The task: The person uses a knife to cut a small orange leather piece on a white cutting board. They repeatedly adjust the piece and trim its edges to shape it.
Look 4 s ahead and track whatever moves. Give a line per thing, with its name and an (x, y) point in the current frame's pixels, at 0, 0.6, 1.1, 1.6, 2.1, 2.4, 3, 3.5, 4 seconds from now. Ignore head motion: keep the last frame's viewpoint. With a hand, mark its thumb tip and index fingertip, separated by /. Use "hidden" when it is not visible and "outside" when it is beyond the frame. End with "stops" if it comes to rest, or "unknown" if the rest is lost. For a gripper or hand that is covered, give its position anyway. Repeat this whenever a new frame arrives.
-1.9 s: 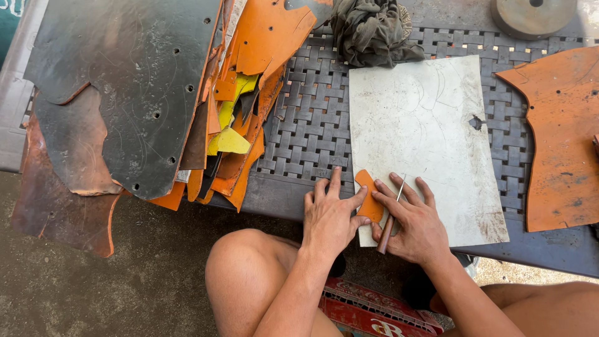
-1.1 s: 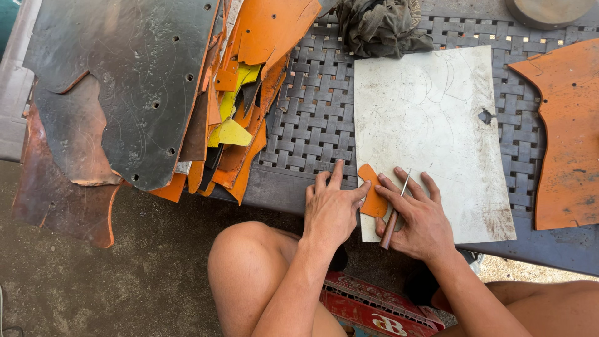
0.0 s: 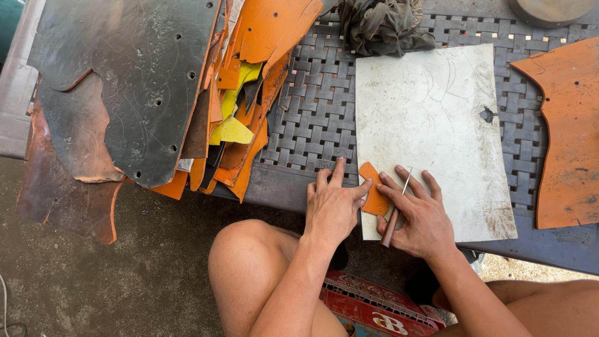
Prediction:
small curved orange leather piece: (374, 189) (373, 189) (377, 187) (376, 185) (375, 180) (368, 166) (366, 171) (364, 176) (372, 201)
wooden-handled awl-like knife: (395, 213) (394, 213) (450, 188) (415, 166) (411, 216) (431, 245) (397, 250) (549, 226) (374, 169)
left hand: (361, 202)/(372, 184) (361, 201)/(372, 184) (366, 204)/(366, 188) (368, 207)/(364, 205) (370, 204)/(363, 203) (376, 192)/(372, 195) (373, 196)/(373, 197) (379, 206)/(379, 200) (403, 219)/(395, 209)
right hand: (379, 218)/(378, 188) (378, 218)/(377, 187) (421, 162)/(409, 175) (388, 153)/(383, 166) (393, 195)/(397, 213) (409, 219)/(394, 226) (377, 226)/(373, 230) (508, 185)/(491, 188) (350, 180)/(365, 191)

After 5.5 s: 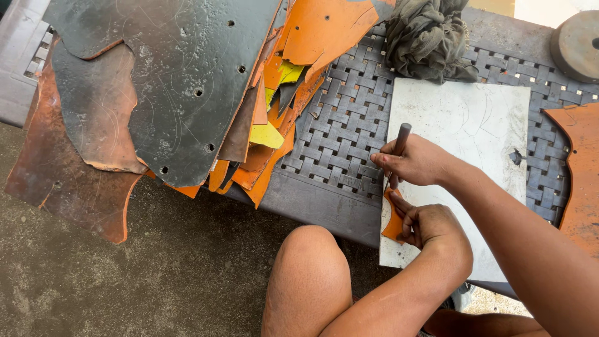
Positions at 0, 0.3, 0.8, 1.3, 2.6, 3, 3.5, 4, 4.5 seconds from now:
small curved orange leather piece: (393, 219) (394, 218) (394, 214) (401, 211) (425, 212) stops
wooden-handled awl-like knife: (396, 154) (394, 153) (461, 153) (561, 230) (457, 237) stops
left hand: (412, 243)/(410, 240) (409, 240)/(409, 236) (406, 238)/(399, 231) (412, 241)/(377, 217) (424, 232)/(429, 210) (419, 229)/(429, 209) (417, 234)/(419, 207) stops
right hand: (374, 157)/(387, 176) (371, 157)/(386, 175) (436, 141)/(433, 164) (522, 215)/(514, 210) (427, 255)/(431, 202) (428, 249)/(432, 201) (429, 250)/(435, 208) stops

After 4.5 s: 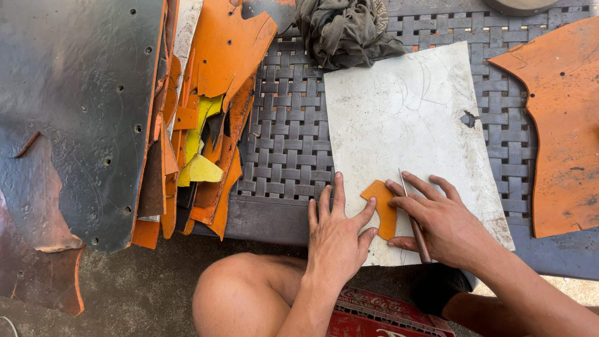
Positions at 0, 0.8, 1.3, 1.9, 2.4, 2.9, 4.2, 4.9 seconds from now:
left hand: (375, 231)/(375, 204) (350, 222)/(375, 203) (351, 222)/(373, 203) (370, 228)/(350, 181) (377, 228)/(345, 174) (365, 212)/(353, 182) (381, 233)/(380, 201) (362, 221)/(379, 201)
right hand: (389, 246)/(391, 200) (389, 247)/(391, 199) (389, 249)/(396, 205) (392, 247)/(390, 183) (395, 242)/(391, 182) (394, 243)/(392, 189) (387, 246)/(403, 212) (388, 246)/(401, 207)

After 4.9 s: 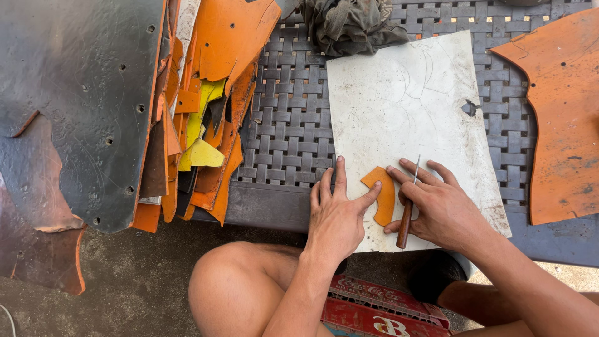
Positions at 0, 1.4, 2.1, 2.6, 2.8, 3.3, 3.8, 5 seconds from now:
small curved orange leather piece: (382, 193) (382, 193) (382, 193) (383, 193) (383, 193) (385, 187) (385, 189) (389, 223)
wooden-handled awl-like knife: (408, 207) (408, 208) (408, 206) (409, 207) (409, 206) (467, 146) (424, 135) (397, 292)
left hand: (364, 209)/(381, 189) (365, 208)/(382, 191) (364, 208)/(383, 191) (366, 209)/(383, 191) (376, 213)/(382, 189) (377, 215)/(376, 201) (377, 217)/(377, 197) (384, 207)/(382, 207)
right hand: (389, 234)/(403, 195) (390, 232)/(401, 194) (389, 232)/(402, 196) (389, 233)/(400, 194) (389, 231)/(402, 195) (439, 133)/(422, 159) (393, 130)/(398, 155) (383, 274)/(386, 258)

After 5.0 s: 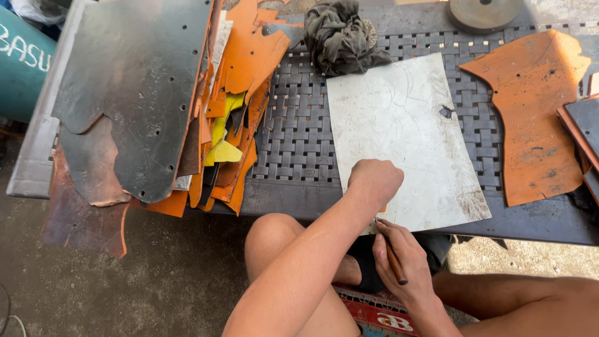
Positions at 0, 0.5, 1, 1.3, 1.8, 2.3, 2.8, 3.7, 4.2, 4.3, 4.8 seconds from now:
small curved orange leather piece: (383, 205) (378, 197) (373, 190) (371, 190) (374, 196) (372, 186) (371, 186) (378, 178) (362, 188) (352, 186) (341, 188)
wooden-handled awl-like knife: (391, 253) (390, 250) (484, 168) (378, 168) (369, 166) (364, 137) (372, 137) (499, 185) (465, 204) (436, 207) (411, 143)
left hand: (378, 192)/(376, 192) (378, 193)/(378, 194) (391, 210)/(388, 204) (393, 214)/(389, 208) (394, 210)/(389, 207) (391, 208)/(386, 203) (384, 204)/(383, 199) (388, 218)/(384, 217) (366, 214)/(346, 199) (355, 211)/(335, 197) (349, 212)/(330, 202)
right hand: (379, 237)/(381, 227) (377, 232)/(380, 226) (451, 150)/(436, 160) (360, 172)/(360, 178) (352, 174)/(368, 184) (342, 142)/(353, 155) (353, 137)/(362, 155) (465, 175)/(467, 173) (440, 193)/(436, 183) (417, 208)/(413, 190) (394, 142)/(394, 119)

